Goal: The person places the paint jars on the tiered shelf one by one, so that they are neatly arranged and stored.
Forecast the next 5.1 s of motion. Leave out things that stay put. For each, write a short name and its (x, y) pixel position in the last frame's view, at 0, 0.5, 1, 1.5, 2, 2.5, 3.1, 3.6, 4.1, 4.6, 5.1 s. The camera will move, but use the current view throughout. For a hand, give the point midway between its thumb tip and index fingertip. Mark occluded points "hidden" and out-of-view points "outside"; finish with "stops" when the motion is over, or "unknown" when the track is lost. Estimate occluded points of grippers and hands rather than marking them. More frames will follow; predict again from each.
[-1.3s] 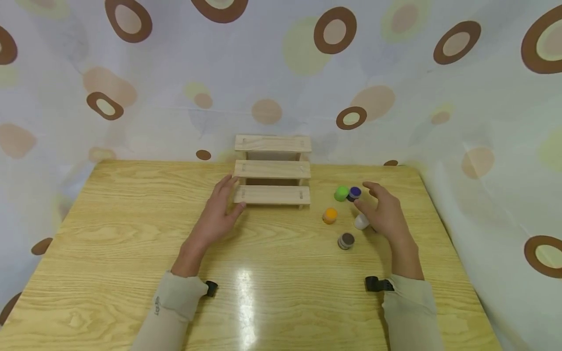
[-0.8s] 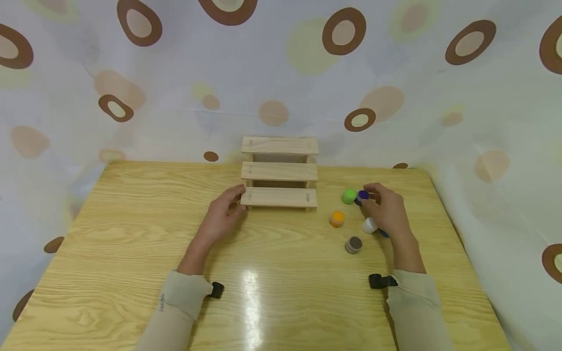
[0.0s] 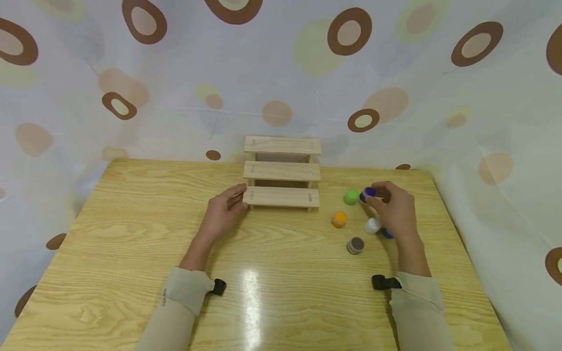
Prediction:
purple paint jar: (368, 195) (346, 183) (289, 185) (272, 192) stops
right hand: (372, 190) (350, 182) (295, 184) (278, 190) (274, 191) (301, 178) (354, 173) (361, 180) (354, 190) (353, 194) (354, 187)

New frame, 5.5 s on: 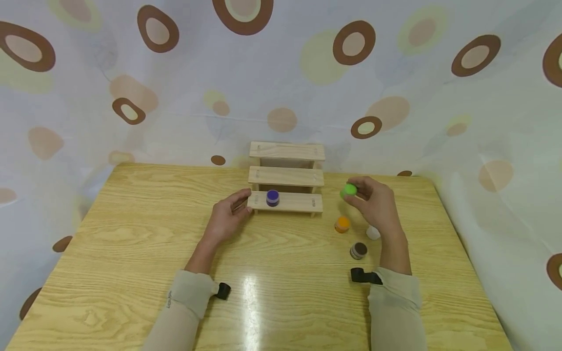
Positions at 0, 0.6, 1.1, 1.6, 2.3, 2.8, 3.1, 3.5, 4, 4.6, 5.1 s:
green paint jar: (349, 191) (314, 197) (301, 200) stops
orange paint jar: (342, 224) (342, 224) (342, 224) (342, 224) (342, 224) (342, 224) (342, 224) (342, 224) (343, 226) (344, 211) (340, 190)
right hand: (349, 189) (317, 193) (304, 197) (303, 197) (326, 195) (352, 194) (347, 205) (343, 216) (341, 220) (344, 206) (341, 185)

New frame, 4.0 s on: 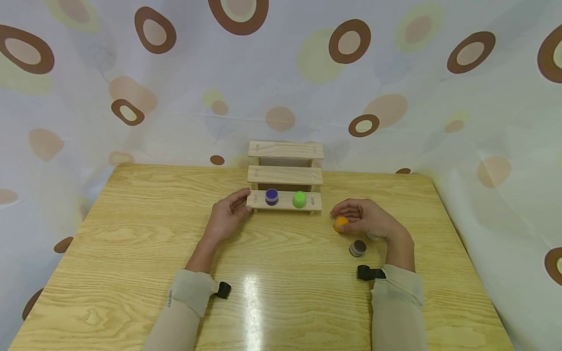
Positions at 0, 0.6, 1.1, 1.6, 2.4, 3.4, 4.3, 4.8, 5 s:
orange paint jar: (341, 223) (342, 209) (337, 188) (306, 173) (275, 168) (273, 173) stops
right hand: (340, 219) (343, 205) (339, 183) (308, 169) (276, 164) (286, 162) (367, 194) (387, 218) (384, 224)

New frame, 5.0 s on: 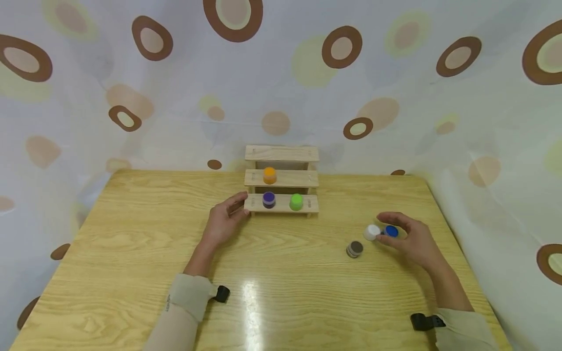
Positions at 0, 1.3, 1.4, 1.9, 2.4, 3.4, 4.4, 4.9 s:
white paint jar: (372, 232) (371, 221) (370, 218) (358, 197) (333, 182) (304, 172) (299, 175) (299, 174)
right hand: (380, 224) (374, 217) (372, 214) (361, 196) (336, 181) (308, 171) (305, 174) (322, 179)

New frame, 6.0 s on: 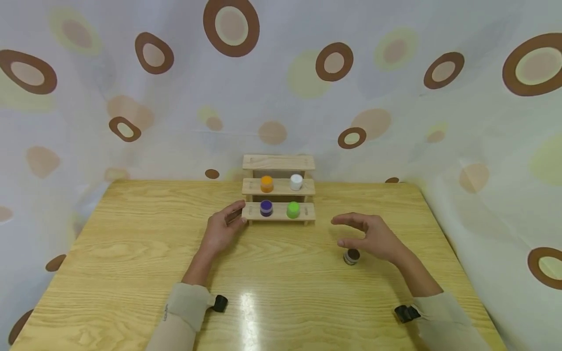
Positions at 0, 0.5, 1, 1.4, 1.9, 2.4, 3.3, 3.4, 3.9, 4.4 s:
brown paint jar: (351, 256) (351, 256) (351, 256) (351, 255) (348, 244) (332, 225) (289, 169) (287, 167) (274, 157) (269, 155)
right hand: (340, 230) (347, 247) (352, 252) (352, 253) (350, 242) (334, 224) (292, 169) (288, 167) (276, 157) (273, 154)

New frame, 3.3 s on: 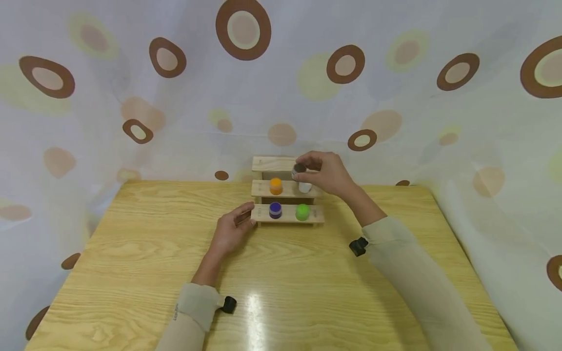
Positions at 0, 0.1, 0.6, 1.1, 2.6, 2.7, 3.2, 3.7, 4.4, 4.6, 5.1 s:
brown paint jar: (299, 171) (296, 169) (283, 159) (278, 156) stops
right hand: (301, 171) (297, 168) (285, 158) (282, 156) (334, 155) (340, 157) (369, 175) (389, 200) (390, 232) (390, 236) (391, 237)

